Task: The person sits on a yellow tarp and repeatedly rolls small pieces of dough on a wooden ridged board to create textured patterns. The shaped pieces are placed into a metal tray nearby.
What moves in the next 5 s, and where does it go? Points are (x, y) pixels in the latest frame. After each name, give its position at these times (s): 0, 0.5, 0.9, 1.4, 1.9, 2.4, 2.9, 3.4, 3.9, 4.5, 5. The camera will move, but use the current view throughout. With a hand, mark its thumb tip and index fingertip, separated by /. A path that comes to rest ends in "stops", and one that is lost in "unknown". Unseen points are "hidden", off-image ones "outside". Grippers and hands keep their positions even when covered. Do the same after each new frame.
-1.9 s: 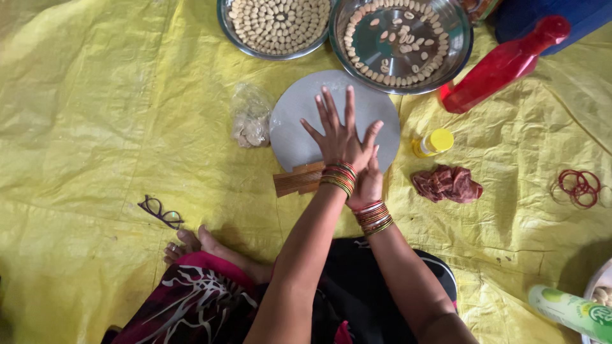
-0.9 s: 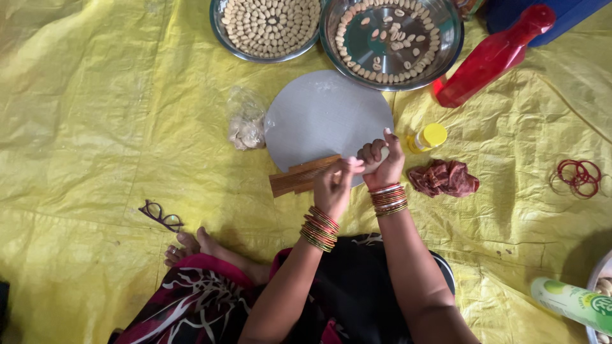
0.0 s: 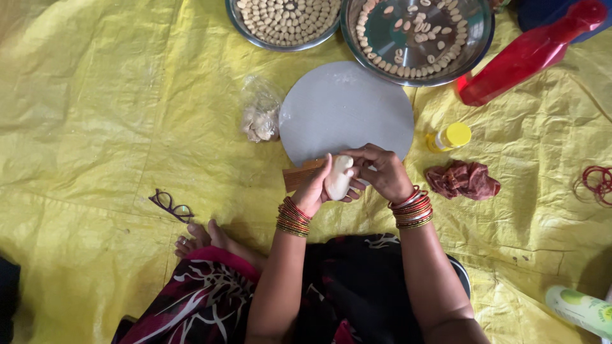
ridged wooden board: (308, 174) (308, 174) (308, 174) (308, 174) (308, 174) (308, 174) (308, 174) (308, 174) (308, 174) (308, 174) (337, 168)
large dough lump: (338, 178) (336, 188) (342, 185) (355, 177) (302, 179) (333, 188) (337, 188) (340, 189) (332, 189) (322, 183) (284, 171)
small dough piece: hidden hidden hidden (372, 143) (373, 147) (363, 157) (351, 170) (353, 171) (375, 142) (382, 151) (385, 147)
left hand: (325, 155)/(356, 166) (343, 169)/(358, 180) (346, 171)/(355, 172) (366, 171)/(359, 174) (297, 152)/(305, 161) (340, 166)/(347, 172) (344, 166)/(349, 172) (347, 170)/(349, 180) (333, 168)/(333, 144) (324, 155)/(321, 155) (304, 167)/(291, 159)
right hand: (349, 172)/(343, 154) (354, 180)/(345, 168) (363, 169)/(349, 163) (376, 147)/(372, 139) (384, 141)/(378, 142) (365, 155)/(363, 150) (353, 168)/(347, 158) (355, 172)/(353, 162) (387, 140)/(381, 139) (389, 137)/(378, 147) (387, 137)/(378, 145)

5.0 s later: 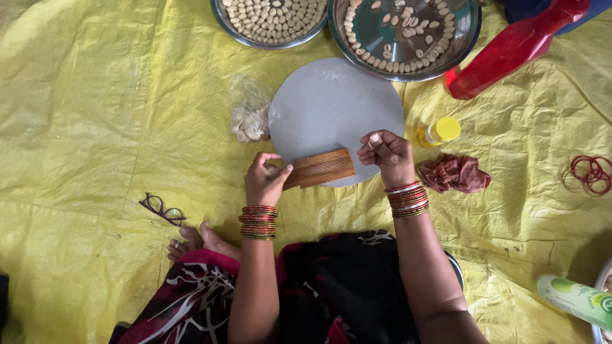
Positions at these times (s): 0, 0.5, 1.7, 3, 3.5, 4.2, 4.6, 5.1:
large dough lump: (273, 172) (272, 199) hidden hidden (279, 198) (310, 193) (321, 192) (329, 189)
small dough piece: (372, 143) (366, 143) (333, 161) (352, 159) (384, 116) hidden hidden hidden
left hand: (292, 168)/(278, 159) (286, 179)/(278, 186) (302, 164)/(293, 171) (295, 166)/(286, 174) (285, 172)/(279, 174) (305, 156)/(305, 148) (322, 161)/(321, 145) (327, 159)/(318, 146)
right hand: (373, 133)/(364, 141) (363, 140)/(358, 138) (338, 160)/(335, 154) (360, 154)/(351, 152) (386, 131)/(382, 128) (320, 188)/(307, 172) (328, 174)/(321, 169) (336, 163)/(328, 159)

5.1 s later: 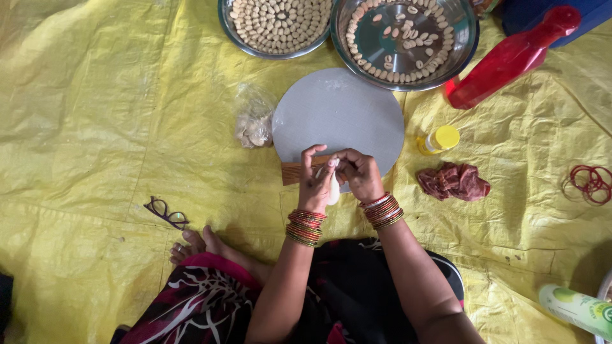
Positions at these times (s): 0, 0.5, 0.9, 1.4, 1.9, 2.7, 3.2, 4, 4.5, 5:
large dough lump: (333, 190) (329, 193) (303, 193) (306, 195) (292, 195) (286, 200) hidden hidden hidden hidden
small dough piece: (335, 162) (356, 150) (369, 147) (377, 147) (373, 147) (375, 145) (358, 153) (334, 162) (338, 161) (343, 161)
left hand: (331, 161)/(323, 148) (324, 163)/(329, 160) (286, 157)/(299, 176) (295, 160)/(301, 176) (288, 161)/(290, 177) (293, 173)/(286, 183) (307, 160)/(297, 174) stops
right hand: (340, 165)/(332, 162) (366, 152)/(359, 145) (371, 147)/(372, 139) (390, 136)/(378, 148) (373, 145)/(369, 137) (377, 144)/(376, 136) (364, 149)/(356, 147) (333, 161)/(335, 157) (341, 161)/(341, 156) (348, 161)/(347, 156)

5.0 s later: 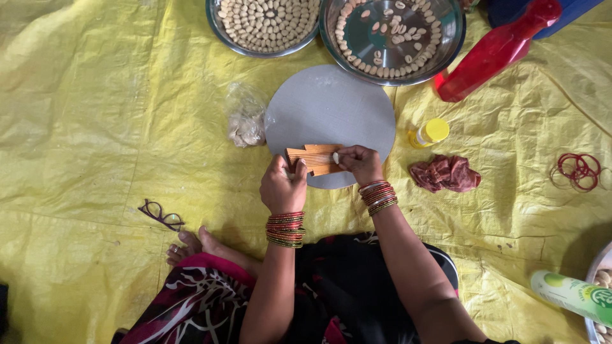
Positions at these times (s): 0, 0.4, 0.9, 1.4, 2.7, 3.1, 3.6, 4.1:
large dough lump: hidden hidden hidden (274, 197) (307, 198) (311, 196) (316, 191) (323, 193)
left hand: (302, 160)/(290, 173) (302, 160)/(289, 172) (300, 160)/(287, 172) (281, 169)/(272, 179) (300, 159)/(302, 152) (318, 163)/(315, 156) (316, 158)/(312, 151) (322, 165)/(316, 148)
right hand: (341, 158)/(340, 153) (346, 158)/(344, 154) (352, 158)/(346, 155) (342, 164)/(346, 157) (317, 188)/(305, 172) (314, 184)/(312, 178) (324, 168)/(316, 163) (353, 142)/(350, 138)

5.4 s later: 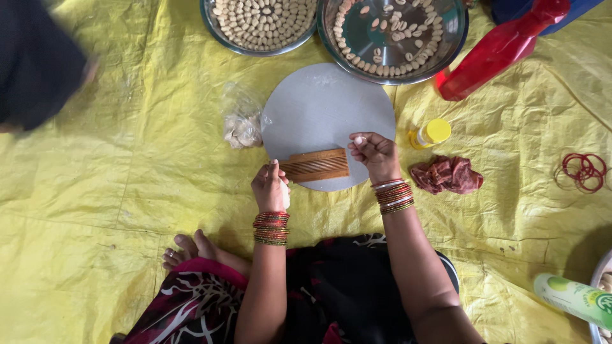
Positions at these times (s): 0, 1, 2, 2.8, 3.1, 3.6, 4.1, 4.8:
ridged wooden board: (312, 166) (312, 166) (310, 165) (318, 165) stops
small dough piece: (360, 141) (364, 140) (360, 144) (365, 142) (359, 142) (348, 150) (328, 163) (336, 161)
left hand: (275, 160)/(280, 174) (270, 164)/(273, 178) (273, 169)/(268, 173) (291, 166)/(283, 180) (292, 166)/(284, 180) (302, 165)/(295, 177) stops
right hand: (358, 139)/(353, 138) (363, 139)/(364, 132) (360, 141)/(356, 137) (371, 127)/(365, 150) (360, 133)/(351, 143) (348, 151)/(342, 147) (329, 162)/(328, 157) (341, 161)/(339, 155)

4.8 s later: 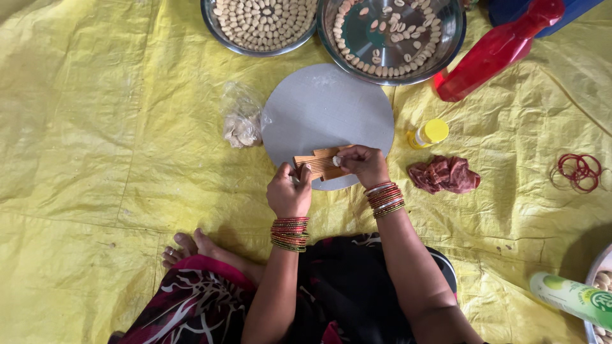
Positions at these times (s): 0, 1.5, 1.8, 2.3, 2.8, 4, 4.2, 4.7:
large dough lump: hidden hidden hidden hidden (310, 199) (323, 191) (326, 193) (300, 195)
small dough piece: (337, 161) (354, 159) (351, 160) (377, 124) hidden hidden hidden hidden
small dough piece: hidden hidden hidden hidden hidden (327, 161) (333, 153) (352, 144)
left hand: (307, 166)/(299, 177) (307, 168)/(297, 180) (303, 167)/(293, 180) (284, 173)/(275, 175) (308, 160)/(286, 151) (322, 162)/(315, 152) (327, 167)/(323, 151) (275, 158)/(294, 177)
right hand: (342, 161)/(340, 154) (360, 161)/(357, 157) (356, 153)/(357, 150) (393, 137)/(392, 122) (315, 190)/(307, 176) (330, 160)/(324, 159) (341, 156)/(335, 146) (361, 141)/(352, 137)

